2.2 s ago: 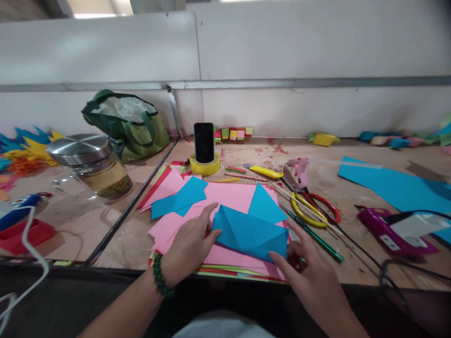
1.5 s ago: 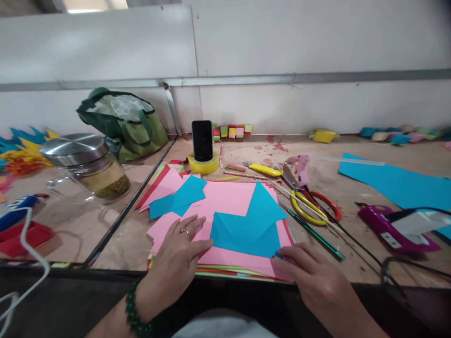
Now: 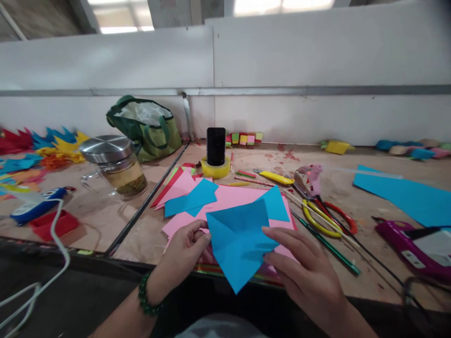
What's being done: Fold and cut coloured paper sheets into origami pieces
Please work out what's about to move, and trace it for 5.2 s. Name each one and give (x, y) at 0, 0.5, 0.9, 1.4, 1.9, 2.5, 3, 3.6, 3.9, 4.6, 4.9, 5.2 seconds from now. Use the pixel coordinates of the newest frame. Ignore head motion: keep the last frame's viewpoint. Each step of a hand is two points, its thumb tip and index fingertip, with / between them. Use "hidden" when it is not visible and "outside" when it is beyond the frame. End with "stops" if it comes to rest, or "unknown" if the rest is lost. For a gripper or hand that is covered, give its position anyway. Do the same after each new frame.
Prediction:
blue origami paper square: (240, 241) (247, 253) (251, 246) (242, 229) (240, 224) stops
left hand: (216, 234)/(217, 233) (205, 236)/(216, 225) (210, 261)/(238, 240) (231, 265)/(233, 240) (222, 273)/(228, 254) (221, 269)/(225, 253) (222, 265)/(230, 250) (222, 263)/(229, 250) (218, 261)/(229, 249) (223, 265)/(231, 251) stops
right hand: (275, 253)/(265, 260) (289, 262)/(270, 258) (290, 259)/(266, 250) (262, 259)/(246, 254) (251, 248)/(254, 255) (248, 237)/(256, 246) (248, 237)/(255, 245) (248, 235)/(255, 244) (248, 237)/(254, 244) (240, 243)/(249, 229) (240, 246)/(249, 222) (263, 244)/(263, 224)

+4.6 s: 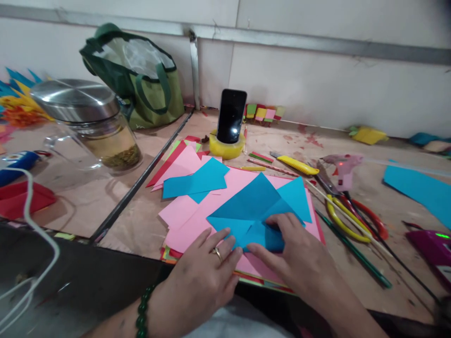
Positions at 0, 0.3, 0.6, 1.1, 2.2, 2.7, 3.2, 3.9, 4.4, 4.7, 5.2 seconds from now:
blue origami paper square: (255, 214) (254, 216) (253, 217) (256, 217) (256, 216) (259, 218) (257, 225) (250, 218) stops
left hand: (236, 269)/(245, 251) (235, 269)/(243, 251) (234, 267)/(245, 253) (275, 302)/(262, 248) (259, 303)/(266, 252) (261, 302)/(240, 238) (254, 313)/(248, 256) (255, 323)/(248, 269) (256, 319)/(252, 266) (253, 316)/(251, 265) (253, 311)/(254, 268)
right hand: (254, 240)/(265, 224) (254, 243)/(266, 217) (282, 244)/(283, 221) (295, 248)/(290, 226) (313, 250)/(289, 244) (309, 257)/(295, 252) (290, 267)/(273, 270) (261, 233)/(266, 237) stops

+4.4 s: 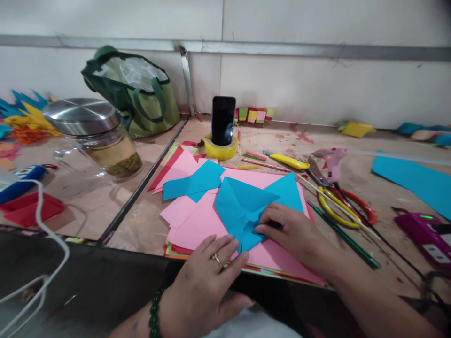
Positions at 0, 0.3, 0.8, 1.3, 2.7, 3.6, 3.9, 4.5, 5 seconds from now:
blue origami paper square: (244, 210) (243, 210) (243, 211) (244, 211) (251, 210) (263, 223) (261, 222) (258, 215) (257, 214)
left hand: (253, 302)/(248, 255) (251, 299)/(247, 255) (250, 295)/(250, 257) (245, 290)/(250, 257) (244, 291)/(252, 264) (241, 273)/(242, 246) (246, 270)/(242, 232) (237, 269)/(239, 234) (234, 267)/(242, 240)
right hand: (256, 226)/(262, 231) (256, 227)/(263, 231) (256, 227)/(263, 230) (258, 224)/(262, 227) (290, 218)/(280, 206) (265, 259)/(253, 261) (276, 259)/(256, 257) (256, 225)/(264, 230) (255, 223)/(263, 227)

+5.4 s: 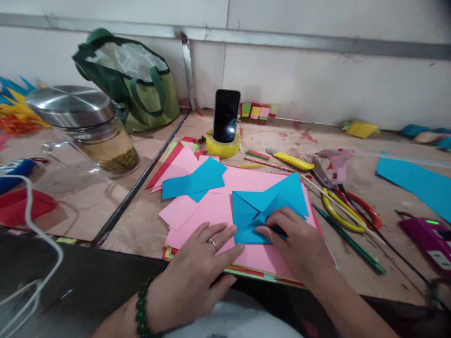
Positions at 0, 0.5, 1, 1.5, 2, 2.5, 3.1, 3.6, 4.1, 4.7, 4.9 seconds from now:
blue origami paper square: (259, 217) (259, 216) (259, 216) (259, 216) (260, 217) (261, 218) (270, 234) (262, 233) (257, 233) (255, 231) (254, 228)
left hand: (228, 270)/(246, 249) (215, 269)/(247, 245) (216, 267)/(246, 245) (214, 267)/(246, 246) (226, 273)/(250, 245) (226, 275)/(246, 247) (240, 253)/(231, 244) (260, 270)/(256, 245) (249, 258)/(249, 239) (237, 279)/(246, 261) (236, 279)/(246, 265)
right hand: (258, 225)/(267, 230) (260, 225)/(268, 231) (259, 224)/(267, 231) (259, 224)/(267, 231) (251, 237)/(262, 209) (285, 236)/(280, 217) (320, 237)/(298, 225) (301, 282)/(292, 234) (280, 295)/(262, 236) (279, 260)/(263, 256) (264, 244)/(266, 245)

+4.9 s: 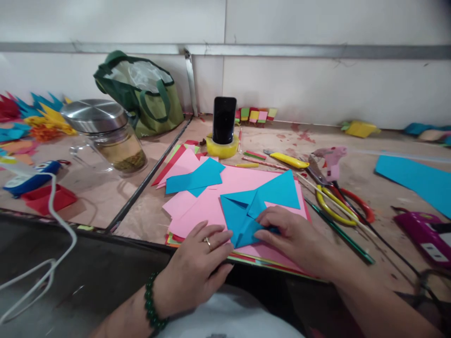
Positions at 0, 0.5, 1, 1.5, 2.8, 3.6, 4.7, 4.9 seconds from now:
left hand: (229, 261)/(238, 250) (227, 261)/(243, 244) (224, 261)/(243, 246) (219, 267)/(240, 253) (237, 265)/(248, 252) (243, 263)/(254, 245) (246, 265)/(254, 243) (243, 270)/(249, 245)
right hand: (256, 232)/(258, 234) (253, 228)/(259, 232) (254, 228)/(259, 231) (254, 228)/(259, 231) (254, 228)/(255, 218) (265, 255)/(258, 247) (297, 251)/(274, 245) (288, 249)/(268, 245)

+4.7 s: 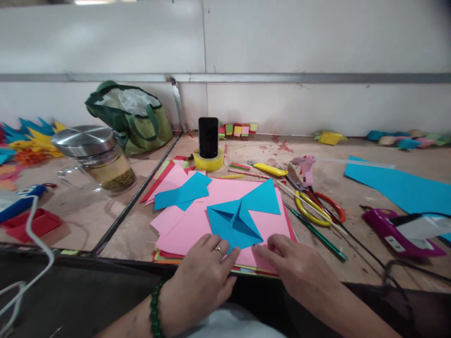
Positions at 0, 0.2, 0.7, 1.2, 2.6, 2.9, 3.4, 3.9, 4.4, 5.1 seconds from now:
blue origami paper square: (234, 223) (233, 225) (233, 226) (234, 228) (237, 223) (233, 222) (238, 221) (238, 174) (237, 187) (235, 194)
left hand: (232, 275)/(239, 252) (229, 280)/(234, 254) (221, 280)/(231, 259) (214, 278)/(230, 261) (221, 203)/(214, 195) (222, 206)/(218, 198) (227, 218)/(217, 210) (232, 158)/(234, 164) (231, 168)/(233, 174) (221, 158)/(233, 172)
right hand: (278, 255)/(258, 251) (269, 254)/(251, 252) (264, 255)/(246, 252) (276, 252)/(260, 256) (247, 223)/(245, 201) (245, 222)/(246, 202) (247, 212)/(245, 194) (250, 159)/(252, 169) (244, 170)/(256, 181) (242, 175)/(252, 185)

